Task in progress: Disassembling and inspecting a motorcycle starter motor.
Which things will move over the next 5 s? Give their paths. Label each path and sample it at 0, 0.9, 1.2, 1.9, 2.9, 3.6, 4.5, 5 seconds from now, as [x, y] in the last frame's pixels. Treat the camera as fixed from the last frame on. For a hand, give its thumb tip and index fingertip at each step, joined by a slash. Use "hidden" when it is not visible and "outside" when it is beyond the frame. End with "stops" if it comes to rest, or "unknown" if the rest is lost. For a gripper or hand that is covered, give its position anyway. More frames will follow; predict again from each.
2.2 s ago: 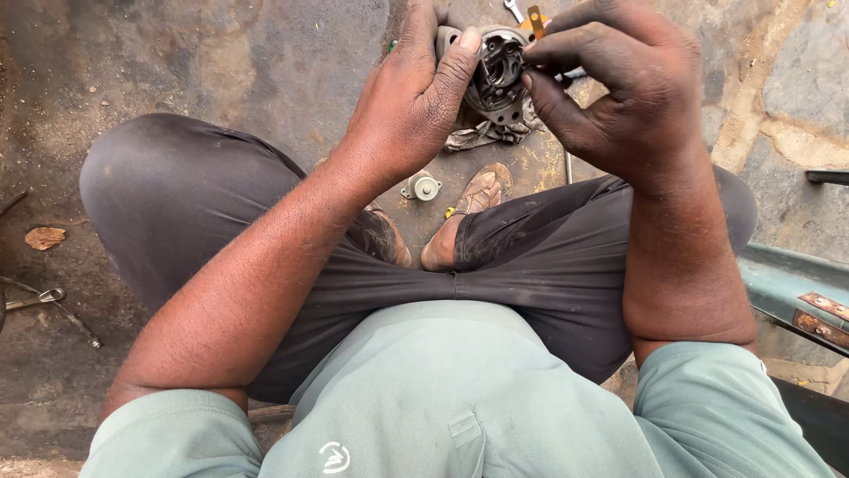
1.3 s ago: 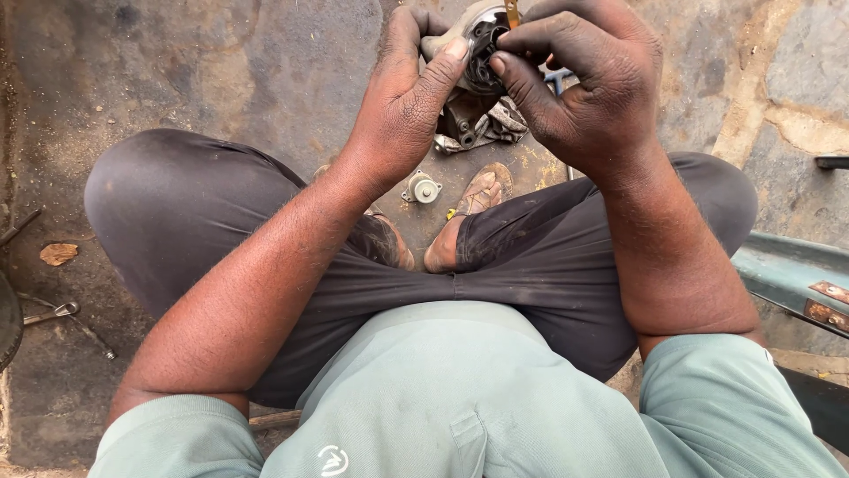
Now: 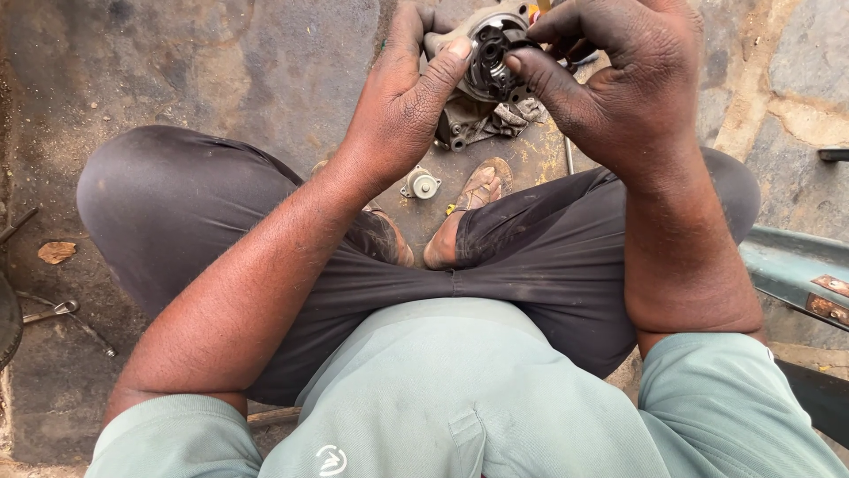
grey metal starter motor end housing: [483, 53] [486, 59] [489, 63] [458, 55] [448, 43] [450, 39] [425, 49] [469, 161]
black brush holder with copper leads: [496, 60] [498, 64] [499, 70] [477, 62] [479, 43] [479, 30] [532, 31] [511, 52]
left hand: [463, 50]/[456, 27] [465, 51]/[455, 20] [474, 57]/[462, 31] [463, 58]/[425, 20] [470, 60]/[436, 17] [472, 56]/[433, 18] [390, 0]/[433, 28] [498, 72]/[510, 59]
right hand: [515, 59]/[540, 43] [529, 63]/[549, 56] [522, 61]/[546, 52] [564, 43]/[563, 29] [528, 56]/[530, 52] [524, 42]/[532, 45] [556, 19]/[565, 7] [531, 57]/[543, 42]

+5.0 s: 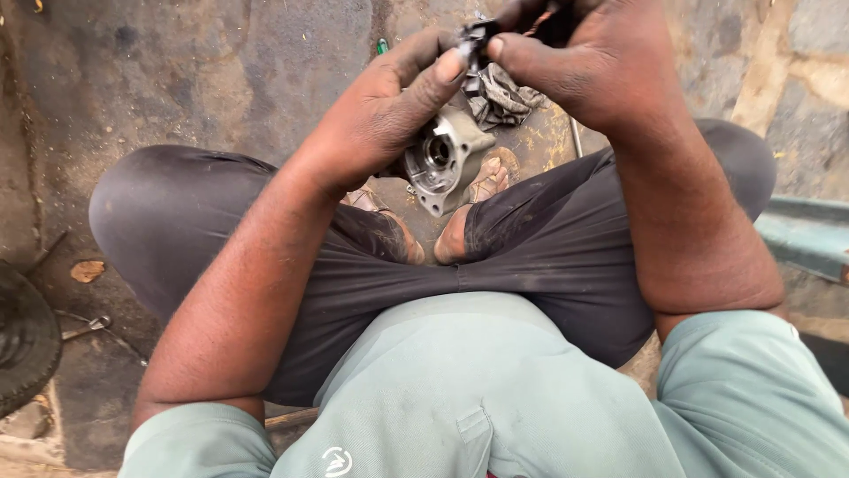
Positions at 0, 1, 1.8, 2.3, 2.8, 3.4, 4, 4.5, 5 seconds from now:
grey metal starter motor end housing: [444, 159] [445, 141] [457, 121] [449, 120] [453, 156] [453, 155] [460, 150] stops
black brush holder with copper leads: [475, 45] [462, 34] [471, 36] [471, 59] [479, 58] [477, 67] [484, 55] [485, 71] [491, 75]
left hand: [457, 68]/[477, 52] [454, 65]/[469, 24] [484, 98]/[466, 25] [487, 106]/[456, 34] [469, 97]/[457, 36] [447, 85]/[443, 78] [459, 89]/[459, 73] [459, 95]/[461, 76] [464, 103]/[458, 85]
right hand: [498, 48]/[509, 30] [493, 44]/[500, 27] [493, 39]/[495, 29] [492, 45]/[499, 13] [497, 42]/[495, 25] [498, 97]/[481, 37] [486, 99]/[477, 44] [506, 56]/[492, 40] [512, 56]/[489, 38]

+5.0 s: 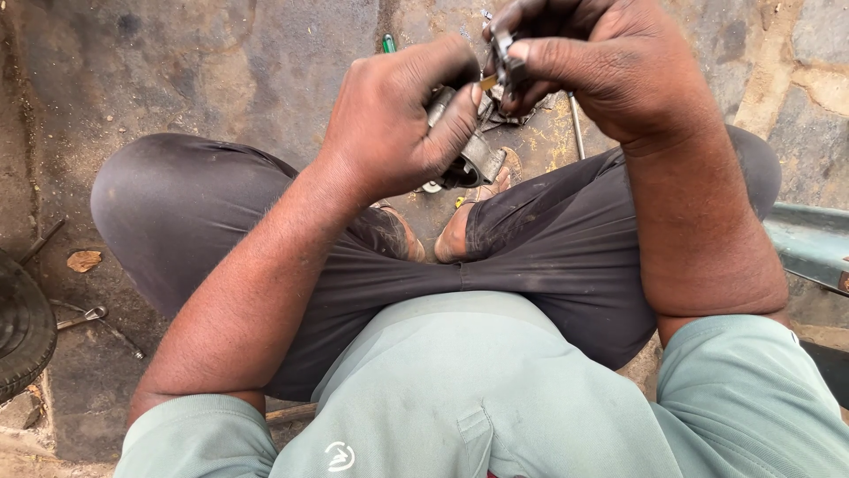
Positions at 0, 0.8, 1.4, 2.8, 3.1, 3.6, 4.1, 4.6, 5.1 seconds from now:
grey metal starter motor end housing: [470, 149] [436, 43] [440, 46] [448, 63] [440, 61] [448, 72] [449, 73] [447, 77] [438, 57]
black brush holder with copper leads: [504, 66] [475, 30] [461, 34] [451, 60] [445, 55] [447, 71] [445, 74] [441, 79] [451, 74]
left hand: [475, 94]/[470, 76] [414, 6]/[419, 22] [419, 11]/[416, 13] [437, 25]/[423, 36] [427, 17]/[417, 25] [432, 22]/[423, 38] [435, 26]/[424, 42] [438, 27]/[426, 42] [449, 43]/[431, 23]
right hand: [526, 47]/[503, 28] [506, 29]/[510, 5] [500, 36]/[503, 15] [481, 64]/[480, 43] [469, 81]/[471, 27] [480, 87]/[473, 42] [481, 87]/[471, 47] [478, 94]/[461, 56] [479, 87]/[466, 44]

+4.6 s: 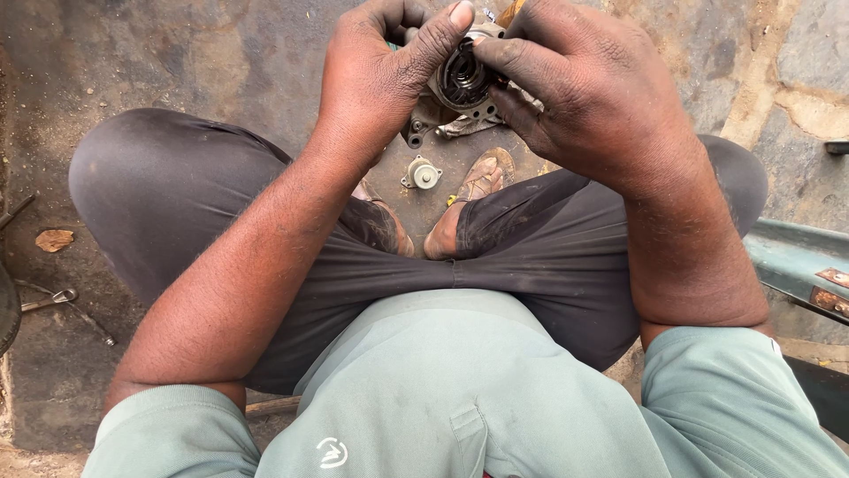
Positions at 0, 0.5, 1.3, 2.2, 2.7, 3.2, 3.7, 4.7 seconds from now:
grey metal starter motor end housing: [464, 73] [460, 51] [448, 24] [472, 15] [474, 21] [472, 25] [481, 31] [479, 38]
black brush holder with copper leads: [464, 73] [473, 69] [493, 31] [506, 61] [507, 54] [497, 38] [496, 44] [492, 46]
left hand: [462, 21]/[445, 35] [474, 37]/[454, 16] [472, 34]/outside [493, 70]/outside [496, 62]/outside [484, 58]/outside [480, 51]/[460, 1] [491, 67]/[466, 5]
right hand: [499, 92]/[489, 50] [501, 84]/[495, 39] [501, 58]/[520, 44] [530, 101]/[537, 54] [522, 72]/[538, 42] [535, 51]/[546, 35] [522, 52]/[535, 16] [517, 52]/[513, 2]

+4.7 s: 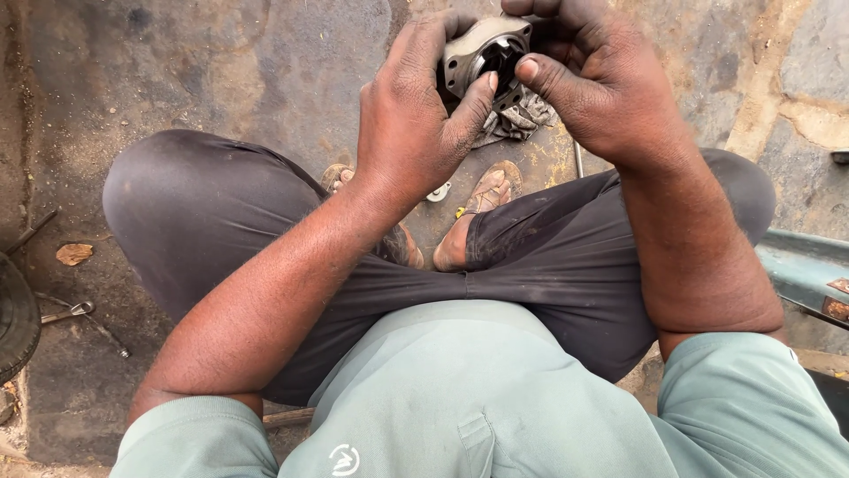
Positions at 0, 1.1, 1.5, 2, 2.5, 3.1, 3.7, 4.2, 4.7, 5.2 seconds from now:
grey metal starter motor end housing: [483, 53] [458, 44] [456, 39] [443, 55] [429, 46] [465, 31] [466, 47] [472, 48] [464, 64] [470, 43]
black brush holder with copper leads: [496, 61] [475, 50] [477, 44] [465, 46] [445, 37] [473, 35] [480, 60] [480, 66] [465, 50] [472, 35]
left hand: [495, 81]/[470, 23] [478, 85]/[448, 14] [477, 75]/[443, 21] [479, 66]/[459, 43] [457, 48]/[436, 27] [482, 64]/[448, 13] [484, 89]/outside [496, 91]/[465, 8] [477, 63]/[472, 35] [475, 74]/[468, 40]
right hand: [520, 66]/[515, 19] [511, 51]/[518, 32] [512, 54]/[525, 44] [496, 30]/[489, 10] [477, 41]/[481, 35] [495, 44]/outside [495, 61]/outside [503, 77]/outside [515, 24]/[508, 3] [512, 43]/[518, 10]

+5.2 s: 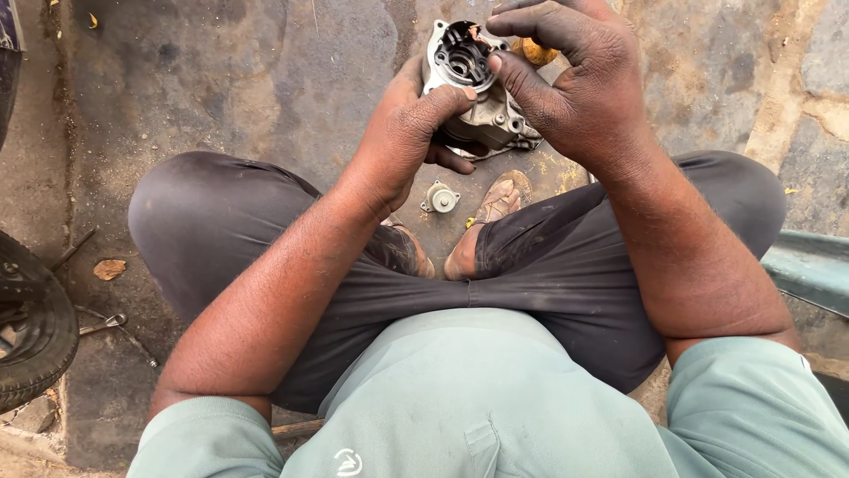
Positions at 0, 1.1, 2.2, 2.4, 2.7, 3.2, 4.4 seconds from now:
grey metal starter motor end housing: [462, 64] [452, 77] [462, 72] [461, 75] [468, 70] [461, 66] [449, 42]
black brush holder with copper leads: [463, 56] [461, 69] [473, 72] [471, 73] [485, 77] [473, 81] hidden
left hand: [465, 93]/[462, 60] [468, 110]/[444, 65] [477, 119]/[437, 23] [477, 120]/[442, 31] [486, 123]/[459, 28] [476, 103]/[442, 36] [446, 86]/[421, 7]
right hand: [498, 61]/[501, 32] [481, 66]/[490, 56] [499, 50]/[467, 27] [492, 51]/[465, 34] [519, 61]/[485, 24] [499, 79]/[476, 25] [498, 69]/outside

